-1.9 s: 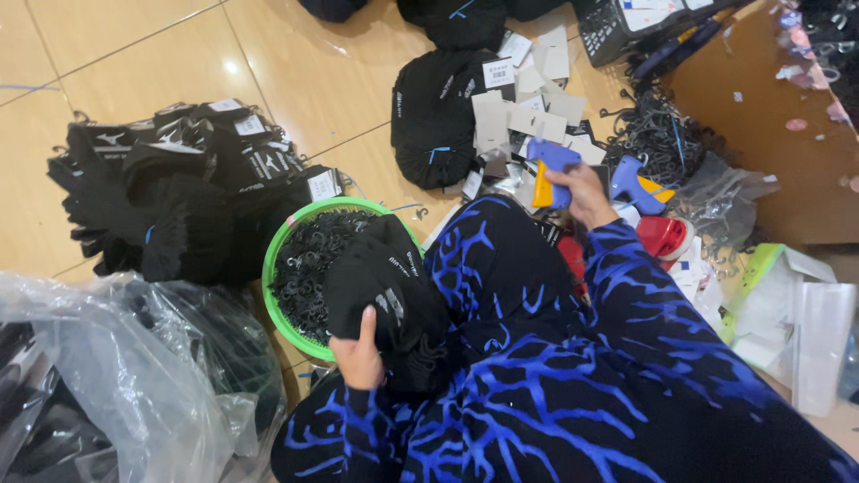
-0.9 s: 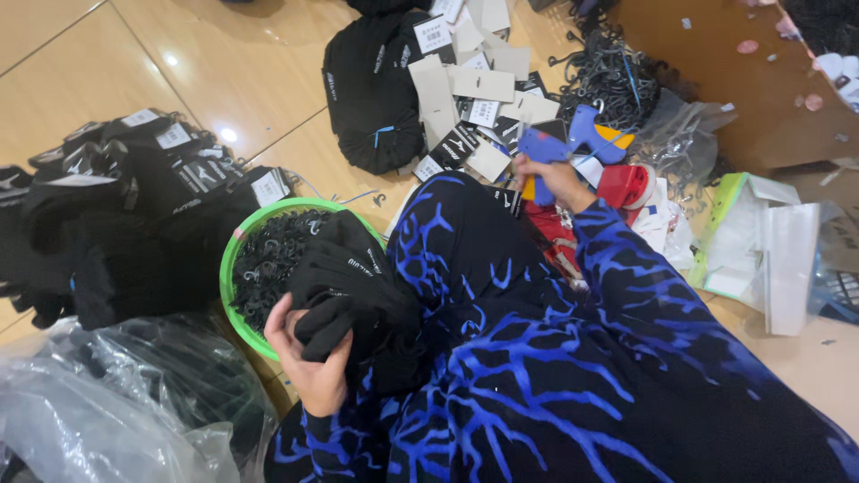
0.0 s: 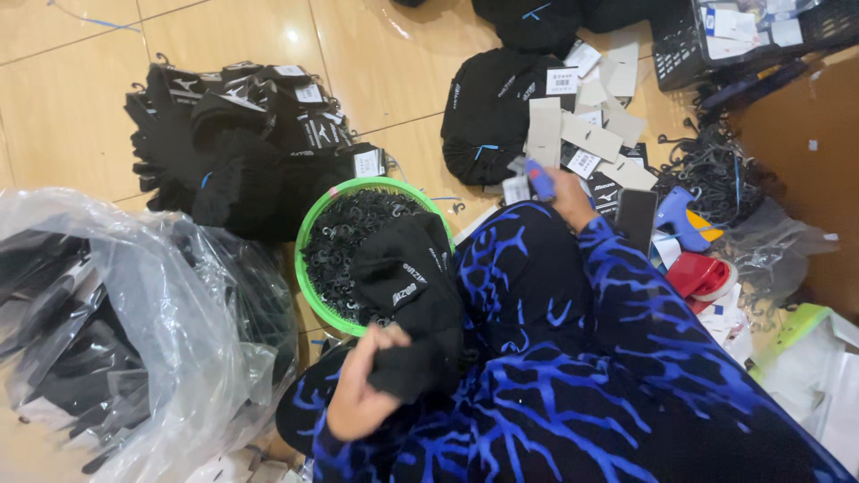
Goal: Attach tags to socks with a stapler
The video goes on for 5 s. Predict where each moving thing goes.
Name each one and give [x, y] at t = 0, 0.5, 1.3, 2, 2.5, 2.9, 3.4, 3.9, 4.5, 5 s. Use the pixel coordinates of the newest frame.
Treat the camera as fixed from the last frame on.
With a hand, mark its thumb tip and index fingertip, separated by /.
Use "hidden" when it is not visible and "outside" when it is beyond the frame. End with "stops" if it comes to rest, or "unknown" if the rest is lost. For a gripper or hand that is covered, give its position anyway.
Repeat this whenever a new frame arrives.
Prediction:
blue tagging gun with orange trigger: [537, 178] [542, 211] [457, 248] [450, 283] [448, 283] [446, 286] [461, 275] [582, 151] [615, 151] [566, 158]
bundle of black socks: [409, 298] [419, 298] [409, 296] [419, 302] [414, 305] [410, 304] [414, 291] [399, 310] [430, 301] [422, 303]
black Mizuno tag with barcode: [517, 189] [474, 227] [424, 277] [395, 260] [402, 264] [392, 271] [408, 269] [420, 416] [433, 407] [427, 407]
black Mizuno tag with barcode: hidden hidden hidden hidden hidden hidden [553, 183] [553, 183] [553, 183] [524, 183]
left hand: [410, 377]/[389, 367] [441, 270]/[426, 255] [426, 288]/[421, 278] [390, 277]/[390, 277] [402, 285]/[403, 277] [403, 286]/[395, 273] [405, 284]/[396, 259] [370, 330]/[433, 344] [392, 282]/[383, 287] [380, 274]/[361, 274]
right hand: [529, 201]/[534, 174] [488, 233]/[486, 226] [422, 281]/[425, 257] [434, 296]/[444, 293] [432, 294]/[440, 291] [429, 299]/[447, 299] [445, 287]/[462, 305] [577, 170]/[575, 164] [626, 137]/[621, 146] [527, 167]/[533, 159]

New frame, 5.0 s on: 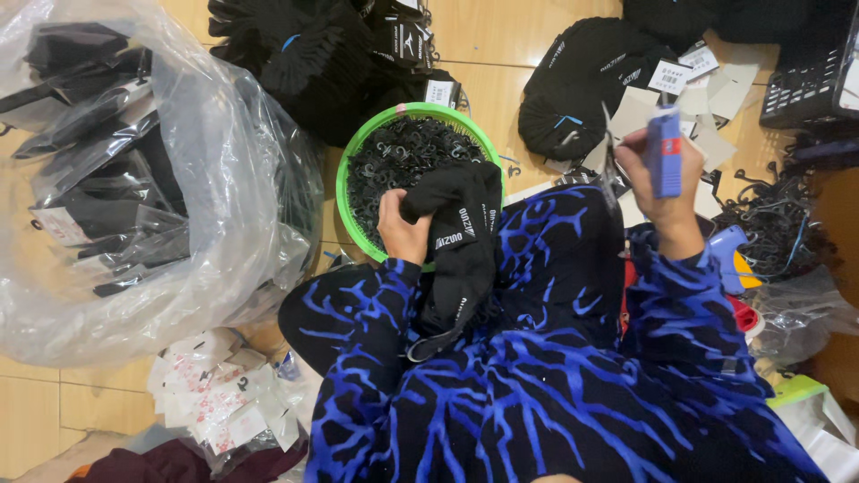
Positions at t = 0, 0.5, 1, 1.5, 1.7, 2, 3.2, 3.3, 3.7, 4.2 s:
blue tagging gun with orange trigger: [666, 152] [634, 160] [593, 167] [559, 238] [528, 238] [523, 221] [495, 245] [498, 245] [502, 250] [524, 240]
bundle of black socks: [459, 248] [459, 243] [460, 239] [453, 236] [437, 232] [435, 240] [458, 231] [459, 223] [473, 219] [476, 219]
black Mizuno tag with barcode: [432, 346] [434, 342] [441, 343] [455, 345] [457, 349] [454, 351] [434, 362] [435, 361] [443, 355] [441, 355]
black Mizuno tag with barcode: [608, 164] [579, 174] [541, 177] [502, 234] [500, 228] [492, 230] [448, 217] [450, 216] [461, 224] [462, 231]
left hand: [428, 206]/[410, 200] [409, 228]/[399, 204] [441, 214]/[413, 203] [499, 241]/[489, 201] [499, 240]/[483, 197] [480, 233]/[485, 222] [449, 233]/[446, 226] [450, 236]/[445, 226] [469, 236]/[462, 214] [452, 224]/[453, 199]
right hand: [620, 148]/[630, 141] [588, 164]/[598, 155] [548, 172]/[558, 159] [508, 241]/[515, 231] [490, 244]/[491, 224] [490, 232]/[487, 204] [472, 248]/[489, 247] [473, 246]/[490, 247] [476, 258]/[490, 255] [495, 252]/[516, 270]

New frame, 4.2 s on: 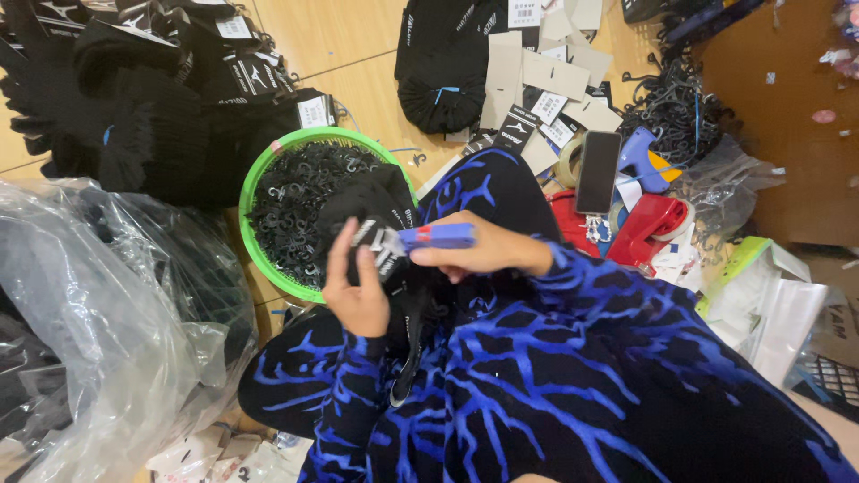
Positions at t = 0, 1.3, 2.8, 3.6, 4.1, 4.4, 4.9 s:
blue tagging gun with orange trigger: [434, 237] [524, 142] stops
bundle of black socks: [383, 235] [378, 243] [374, 244] [408, 283] stops
black Mizuno tag with barcode: [403, 380] hidden hidden hidden [405, 345] stops
black Mizuno tag with barcode: [378, 248] [386, 329] [399, 312] [454, 259] stops
stack of cardboard tags: hidden hidden outside [428, 166] [362, 217] [349, 235] [357, 231]
black Mizuno sport socks tag: hidden hidden outside [430, 119] [383, 180] [392, 167] [406, 156]
left hand: [363, 247]/[353, 223] [380, 241]/[380, 260] [376, 240]/[378, 258] [439, 177]/[427, 158] [352, 220]/[337, 195] [343, 238]/[353, 185] [327, 218]/[361, 185]
right hand: [413, 259]/[442, 267] outside/[647, 8] outside [449, 149]/[455, 132] [405, 197]/[408, 194] [409, 196]/[401, 169] [420, 180]/[423, 166]

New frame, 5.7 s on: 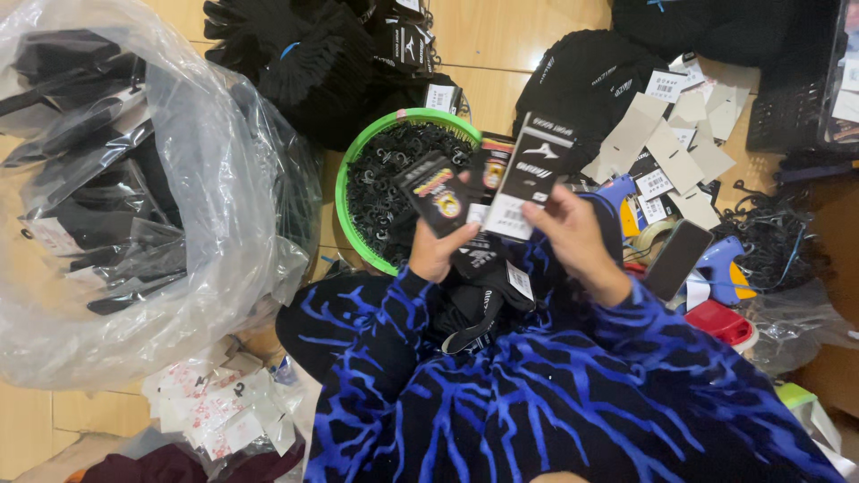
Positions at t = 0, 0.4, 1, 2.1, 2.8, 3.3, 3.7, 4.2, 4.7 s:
bundle of black socks: [476, 284] [476, 284] [468, 244] [451, 254] stops
stack of cardboard tags: [440, 199] [450, 199] [652, 113] hidden hidden hidden hidden hidden hidden
black Mizuno sport socks tag: [529, 177] [514, 185] hidden [396, 172] [410, 155] [421, 143] [557, 86] [670, 72] [670, 72]
black tag with orange emblem: [493, 166] hidden hidden [389, 210] [358, 154] [354, 157] [373, 163] [368, 160] [395, 153]
left hand: [486, 227]/[464, 179] [467, 201]/[467, 200] [483, 202]/[494, 195] [385, 179]/[375, 176] [391, 158]/[395, 158] [402, 156]/[408, 143] [407, 155]/[396, 155] [377, 168]/[376, 173] [398, 164]/[401, 163]
right hand: [523, 202]/[524, 190] [504, 203]/[507, 189] [639, 138]/[648, 144] [434, 155]/[428, 144] [404, 164]/[396, 151] [406, 150]/[404, 150] [523, 100]/[521, 107] [455, 160]/[449, 158] [409, 155]/[417, 144]

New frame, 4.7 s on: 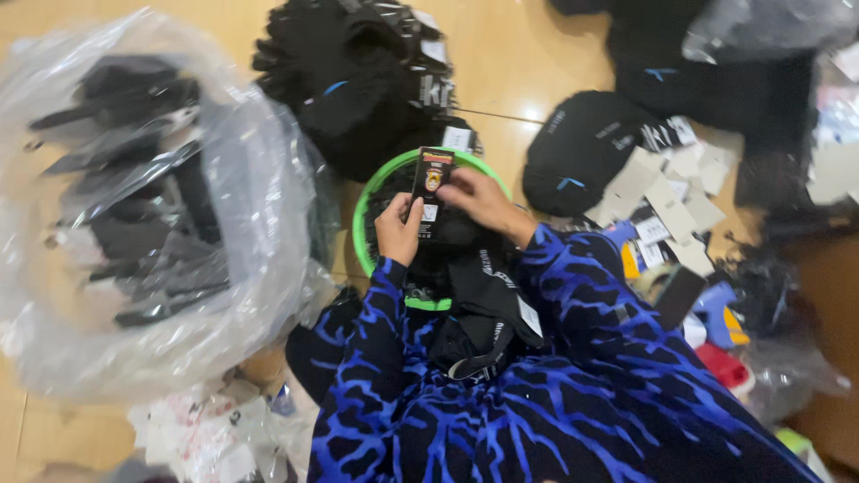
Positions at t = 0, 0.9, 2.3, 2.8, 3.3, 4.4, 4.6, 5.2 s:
blue tagging gun with orange trigger: [621, 246] [645, 236] [594, 279] [569, 274] [564, 278] [527, 282] [528, 278] [542, 272]
bundle of black socks: [481, 295] [474, 284] [497, 291] [490, 306] [494, 303] [489, 301] [492, 309] [497, 300]
black Mizuno tag with barcode: [472, 366] [461, 373] [485, 383] [473, 386] [465, 390] hidden hidden hidden
black Mizuno tag with barcode: [528, 318] [522, 316] [541, 358] [532, 360] [533, 363] [533, 356] [536, 367] [538, 372]
black tag with orange emblem: [429, 190] [748, 147] stops
black Mizuno tag with barcode: hidden [608, 232] [544, 271] [505, 262] [503, 265] [482, 236] [489, 240] [490, 241]
left hand: [419, 200]/[422, 200] [457, 271]/[437, 261] [531, 271]/[528, 254] [495, 261]/[490, 242] [499, 273]/[497, 263] [473, 256]/[471, 243] [484, 259]/[481, 244] [498, 262]/[507, 244]
right hand: [431, 193]/[438, 183] [624, 259]/[635, 243] [565, 275]/[560, 254] [520, 273]/[527, 258] [522, 273]/[530, 253] [503, 278]/[515, 279] [500, 275]/[514, 279] [509, 261]/[515, 291]

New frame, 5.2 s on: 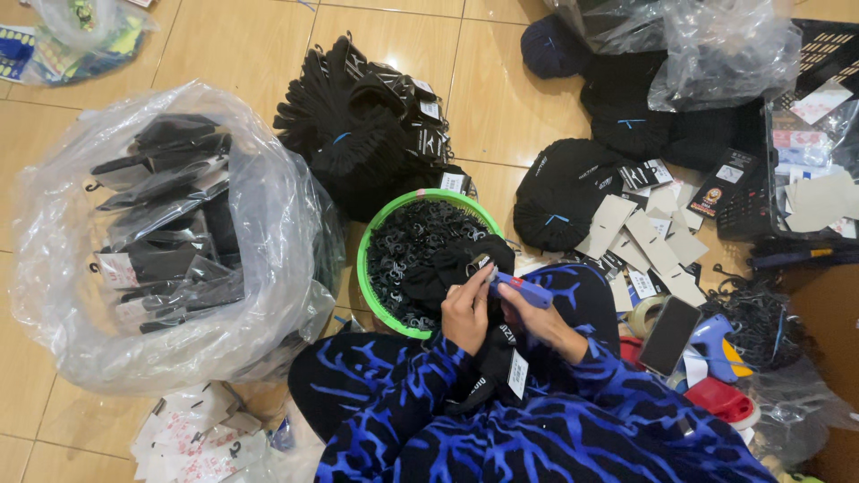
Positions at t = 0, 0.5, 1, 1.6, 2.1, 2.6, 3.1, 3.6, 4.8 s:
blue tagging gun with orange trigger: [523, 288] [643, 236] [610, 263] [617, 245] [614, 223] [645, 225] [632, 228] [618, 219] [549, 273]
bundle of black socks: [476, 306] [472, 302] [478, 303] [474, 310] [479, 305] [483, 299] [484, 294] [487, 283] [488, 303]
black Mizuno tag with barcode: [478, 266] [484, 374] [511, 352] [510, 355] [513, 357] [505, 385] [507, 381] [508, 367] [518, 372]
left hand: [486, 283]/[493, 266] [461, 277]/[496, 313] [469, 286]/[459, 282] [469, 287]/[452, 273] [490, 277]/[486, 264] [495, 305]/[493, 284] [496, 294]/[495, 278] [500, 282]/[499, 268] [502, 295]/[491, 273]
right hand: [499, 287]/[506, 315] [605, 243]/[615, 250] [597, 271]/[612, 270] [605, 258]/[613, 243] [595, 234]/[620, 229] [640, 228]/[649, 225] [625, 239]/[630, 234] [616, 236]/[627, 220] [515, 295]/[528, 267]

